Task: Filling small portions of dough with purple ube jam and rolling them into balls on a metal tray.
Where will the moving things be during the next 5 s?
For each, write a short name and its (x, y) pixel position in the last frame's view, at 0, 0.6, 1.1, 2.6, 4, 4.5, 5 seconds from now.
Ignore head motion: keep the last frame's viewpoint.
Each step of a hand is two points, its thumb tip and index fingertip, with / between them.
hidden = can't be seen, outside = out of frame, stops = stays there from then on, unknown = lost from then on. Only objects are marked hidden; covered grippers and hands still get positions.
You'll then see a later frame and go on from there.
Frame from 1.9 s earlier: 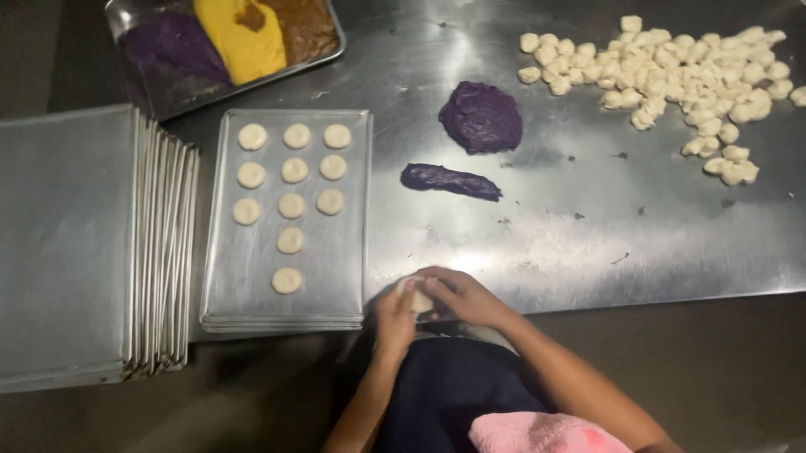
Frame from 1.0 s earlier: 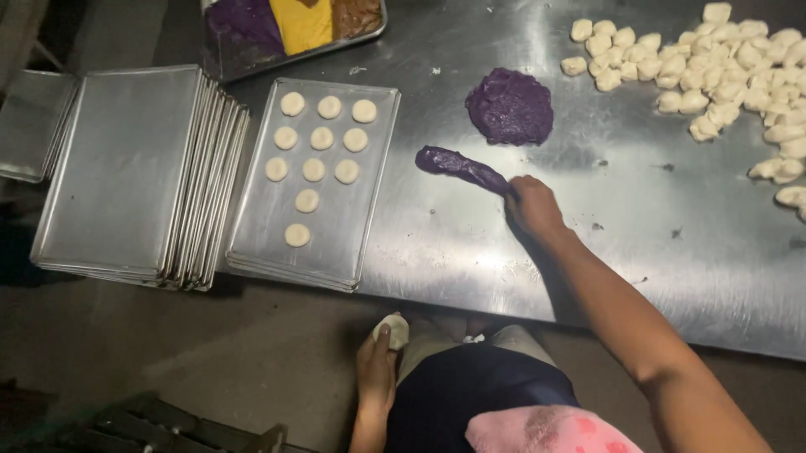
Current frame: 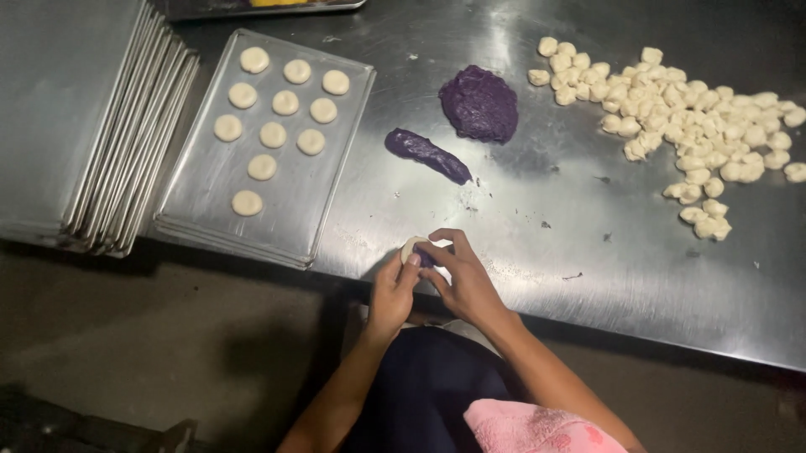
white dough portion: (413, 250) (429, 259) (454, 260) (466, 250) (498, 269) (431, 258) (249, 184)
small piece of ube jam: (424, 257) (430, 257) (453, 260) hidden hidden hidden hidden
left hand: (414, 255)/(426, 245) (424, 264)/(429, 239) (445, 267)/(450, 235) (460, 263)/(465, 252) (492, 279)/(492, 267) (418, 259)/(422, 249) (246, 186)/(245, 176)
right hand: (425, 271)/(420, 240) (435, 266)/(441, 230) (461, 280)/(471, 241) (469, 257)/(468, 247) (514, 253)/(503, 254) (434, 255)/(436, 241) (360, 232)/(359, 222)

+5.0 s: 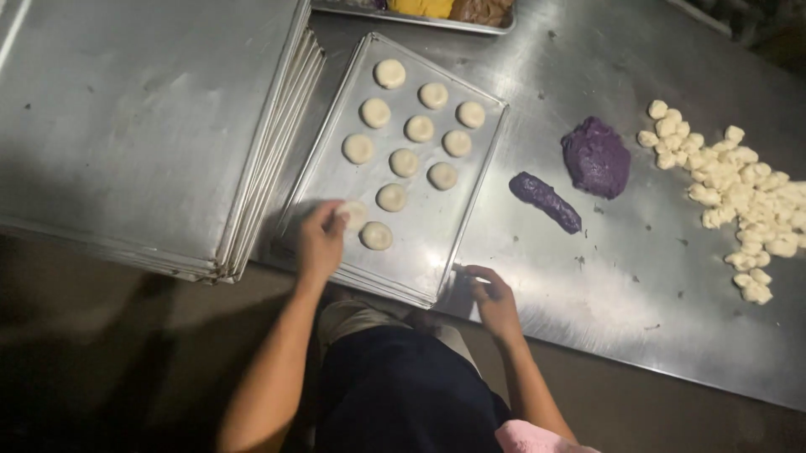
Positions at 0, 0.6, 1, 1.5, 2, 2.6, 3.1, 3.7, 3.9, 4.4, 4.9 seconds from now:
white dough portion: (351, 215) (342, 203) (336, 195) (328, 185) stops
white dough portion: (647, 138) (647, 138) (647, 138) (647, 138) (647, 138) (639, 249) hidden hidden hidden hidden (620, 323)
purple ube jam log: (545, 200) (545, 200) (545, 200) (545, 200) (545, 200) (545, 200) (551, 213) (543, 243) (531, 275) (543, 264) (551, 274)
left hand: (349, 218)/(346, 204) (341, 210)/(343, 182) (360, 222)/(345, 182) (455, 246)/(456, 222) (541, 293)/(536, 231) (544, 230)/(530, 208) (544, 228)/(545, 206) (539, 252)/(539, 226) (530, 308)/(523, 275) (542, 275)/(541, 244) (540, 280)/(537, 261)
right hand: (470, 286)/(465, 272) (365, 248)/(366, 242) (477, 296)/(466, 290) (584, 287)/(579, 280) (654, 167)/(671, 142) (648, 246)/(649, 240) (556, 240)/(565, 209) (541, 273)/(552, 235) (549, 328)/(545, 283) (575, 320)/(578, 274) (621, 327)/(610, 312)

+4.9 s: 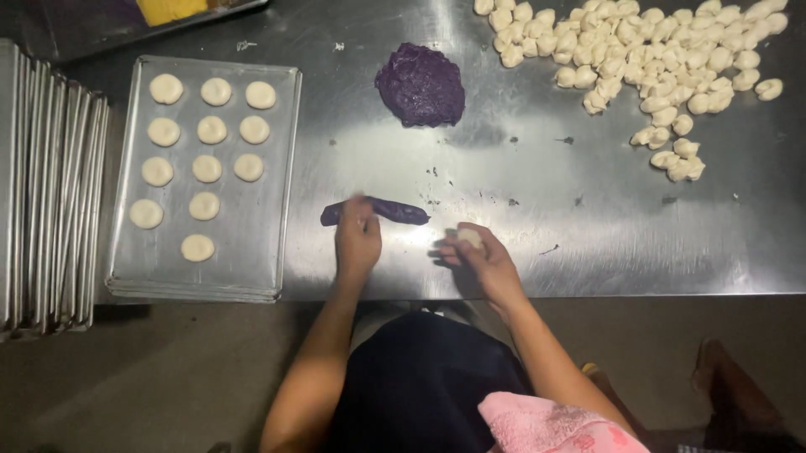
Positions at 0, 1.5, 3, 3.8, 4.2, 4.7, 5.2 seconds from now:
white dough portion: (469, 238) (271, 348) (332, 253) (346, 280) (369, 282) (397, 273) (415, 267)
purple ube jam log: (377, 211) (383, 191) stops
small piece of ube jam: hidden hidden (313, 263) (320, 281) hidden hidden hidden
left hand: (374, 221)/(367, 202) (252, 349)/(270, 331) (315, 266)/(319, 232) (315, 286)/(319, 267) (347, 286)/(339, 275) (408, 269)/(412, 262) (407, 265)/(405, 265)
right hand: (462, 242)/(456, 229) (413, 225)/(425, 202) (326, 271)/(325, 229) (331, 286)/(337, 271) (349, 299)/(353, 273) (419, 269)/(412, 257) (414, 267)/(413, 259)

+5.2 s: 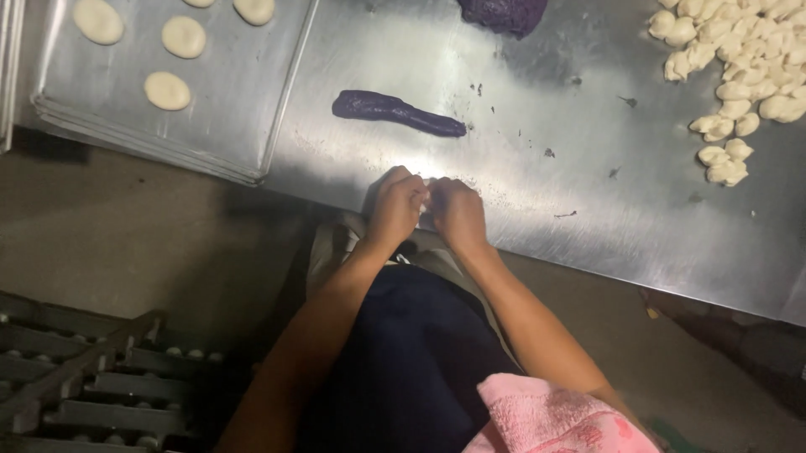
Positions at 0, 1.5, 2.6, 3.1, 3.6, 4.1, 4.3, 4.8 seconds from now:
white dough portion: (426, 201) (415, 154) (280, 72) stops
white dough portion: hidden hidden hidden hidden hidden (675, 118) (703, 110) (461, 166)
white dough portion: hidden hidden hidden hidden hidden hidden (697, 126) (667, 105)
round filled dough bun: (166, 91) (166, 91) (184, 101) (209, 104) stops
left hand: (424, 196)/(423, 195) (276, 147)/(257, 107) (136, 109)/(123, 83) (140, 222)/(137, 213) (275, 263)/(287, 257) (309, 269)/(311, 258) (354, 218)/(360, 205) (438, 156)/(451, 134)
right hand: (430, 201)/(432, 191) (402, 147)/(408, 130) outside outside (698, 66)/(740, 52) (688, 129)/(688, 136) (706, 123)/(720, 121) (455, 169)/(459, 150)

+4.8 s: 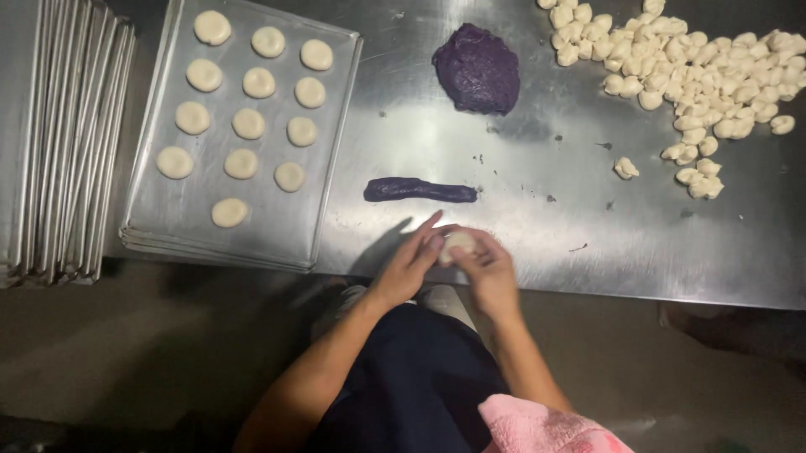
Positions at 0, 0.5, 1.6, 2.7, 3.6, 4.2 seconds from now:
white dough portion: (457, 245) (395, 268) (401, 240) (426, 233) (462, 261) (442, 241)
left hand: (436, 241)/(444, 218) (391, 262)/(405, 253) (400, 235)/(405, 223) (422, 242)/(429, 213) (454, 265)/(453, 237) (435, 245)/(440, 235)
right hand: (452, 249)/(452, 231) (397, 274)/(391, 260) (473, 223)/(481, 195) (433, 245)/(444, 236) (459, 273)/(468, 250) (446, 247)/(452, 238)

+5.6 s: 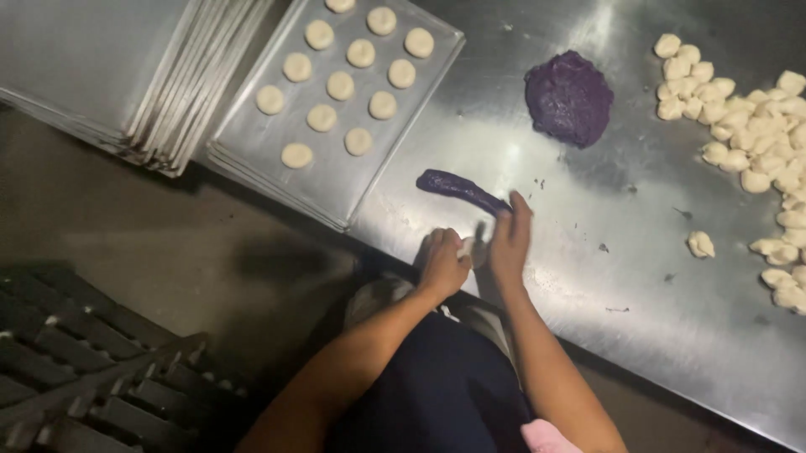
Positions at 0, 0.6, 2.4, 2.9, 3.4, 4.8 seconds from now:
white dough portion: (467, 248) (453, 265) (255, 159) hidden hidden (274, 137)
white dough portion: (701, 244) (701, 244) (701, 244) (701, 244) (701, 244) (477, 362)
left hand: (465, 262)/(457, 248) (310, 177)/(304, 161) (300, 185)/(307, 165) (468, 217)/(488, 196) (477, 238)/(502, 220) (477, 354)/(477, 343)
right hand: (505, 213)/(512, 194) (462, 272)/(464, 259) outside unknown

